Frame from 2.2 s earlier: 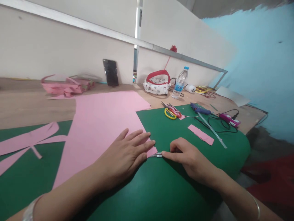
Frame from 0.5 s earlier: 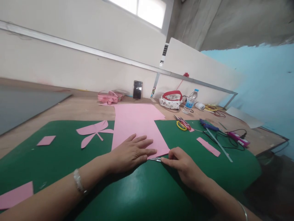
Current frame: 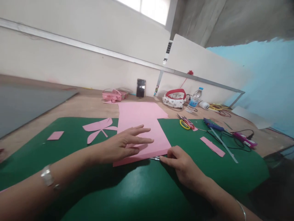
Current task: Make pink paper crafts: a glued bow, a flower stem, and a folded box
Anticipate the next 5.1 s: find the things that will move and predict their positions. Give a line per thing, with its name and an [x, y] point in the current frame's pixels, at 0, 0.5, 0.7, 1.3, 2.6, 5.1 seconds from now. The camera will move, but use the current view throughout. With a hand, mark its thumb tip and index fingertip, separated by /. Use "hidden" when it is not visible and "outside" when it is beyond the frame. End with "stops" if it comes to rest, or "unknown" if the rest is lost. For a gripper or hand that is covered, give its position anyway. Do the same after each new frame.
silver craft knife: [158, 158] [151, 162] [146, 164] [130, 169] [194, 143] [203, 146]
left hand: [142, 151]/[153, 144] [129, 162]/[141, 158] [129, 163]/[140, 158] unknown
right hand: [168, 160]/[157, 159] [164, 163]/[150, 162] [159, 165]/[145, 165] [144, 170]/[131, 169] [201, 145]/[194, 143] [213, 119]/[213, 116]

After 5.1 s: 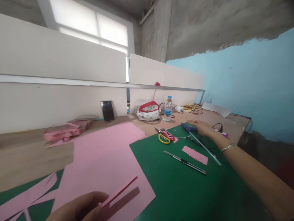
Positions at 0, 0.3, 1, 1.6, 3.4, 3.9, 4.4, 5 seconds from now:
long folded pink paper strip: hidden [97, 203] [80, 214] [84, 211] hidden [88, 211] [91, 211] [93, 211]
blue hot glue gun: [189, 128] [187, 127] [136, 172] [144, 172] [139, 177] [142, 161] [129, 169] [133, 165]
right hand: [188, 125]/[187, 121] [186, 124]/[185, 121] [144, 188]/[135, 172] [154, 184]/[147, 176] [148, 185]/[146, 184] [145, 167]/[152, 170] [134, 176]/[135, 175] [137, 173]/[136, 173]

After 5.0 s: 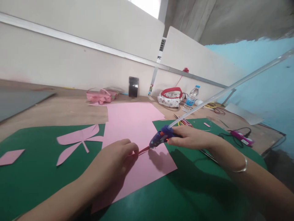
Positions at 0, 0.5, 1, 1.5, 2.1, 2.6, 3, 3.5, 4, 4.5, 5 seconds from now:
long folded pink paper strip: [129, 158] [128, 158] [126, 159] [123, 159] [128, 161] [130, 158] [128, 159] [126, 162] [118, 170] [121, 169] [123, 165]
blue hot glue gun: [162, 136] [162, 136] [148, 141] [139, 144] [150, 140] [149, 144] [160, 138] [139, 149] [124, 156] [109, 165] [139, 148]
left hand: [138, 152]/[135, 160] [132, 157]/[138, 161] [121, 157]/[127, 156] [109, 161]/[107, 166] [124, 158]/[124, 161] [123, 161]/[125, 165] [123, 163]/[126, 168] [114, 165]/[120, 165] [101, 171]/[111, 171] [108, 172]/[109, 172] [96, 174]/[110, 172]
right hand: [168, 142]/[165, 143] [168, 142]/[167, 144] [155, 146]/[152, 146] [149, 149]/[147, 150] [160, 145]/[159, 146] [158, 149]/[157, 149] [166, 142]/[167, 145] [149, 154]/[147, 154] [138, 160]/[139, 159] [125, 172]/[129, 168] [149, 152]/[152, 152]

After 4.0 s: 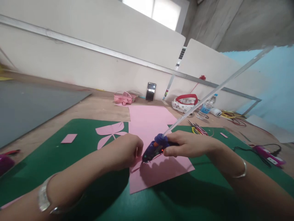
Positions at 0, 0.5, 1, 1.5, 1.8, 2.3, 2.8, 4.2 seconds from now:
long folded pink paper strip: [142, 161] [145, 161] [146, 158] [144, 160] [146, 157] [145, 159] [145, 161] [158, 167]
blue hot glue gun: [155, 148] [147, 152] [166, 144] [150, 151] [175, 141] [237, 129] [239, 142] [239, 142]
right hand: [163, 154]/[162, 154] [154, 161]/[155, 160] [172, 149]/[172, 151] [160, 157]/[158, 158] [182, 146]/[182, 150] [236, 134]/[234, 130] [220, 133]/[214, 129] [183, 167]/[178, 172]

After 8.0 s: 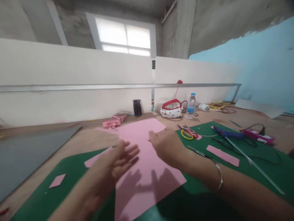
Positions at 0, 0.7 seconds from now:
left hand: [125, 139]/[130, 143] [110, 139]/[116, 138]
right hand: [154, 140]/[153, 143] [138, 166]/[139, 173]

